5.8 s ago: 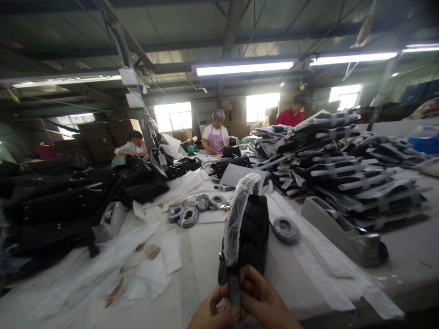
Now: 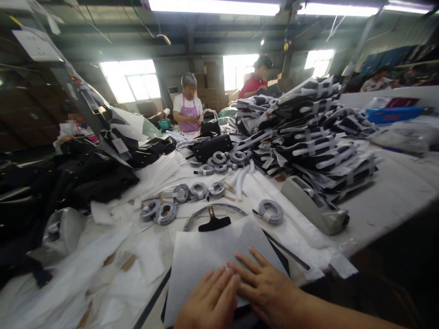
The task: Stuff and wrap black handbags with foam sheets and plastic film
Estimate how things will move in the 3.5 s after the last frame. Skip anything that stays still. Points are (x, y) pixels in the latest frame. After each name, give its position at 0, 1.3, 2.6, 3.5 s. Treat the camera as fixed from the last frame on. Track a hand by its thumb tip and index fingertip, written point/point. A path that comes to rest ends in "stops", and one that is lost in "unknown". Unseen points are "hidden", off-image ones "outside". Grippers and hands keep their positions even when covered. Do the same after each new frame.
left hand: (229, 305)/(237, 285) (225, 295)/(226, 277) (225, 298)/(227, 281) (226, 291)/(228, 280)
right hand: (260, 306)/(223, 280) (230, 277)/(231, 276) (231, 273)/(231, 276) (232, 286)/(227, 277)

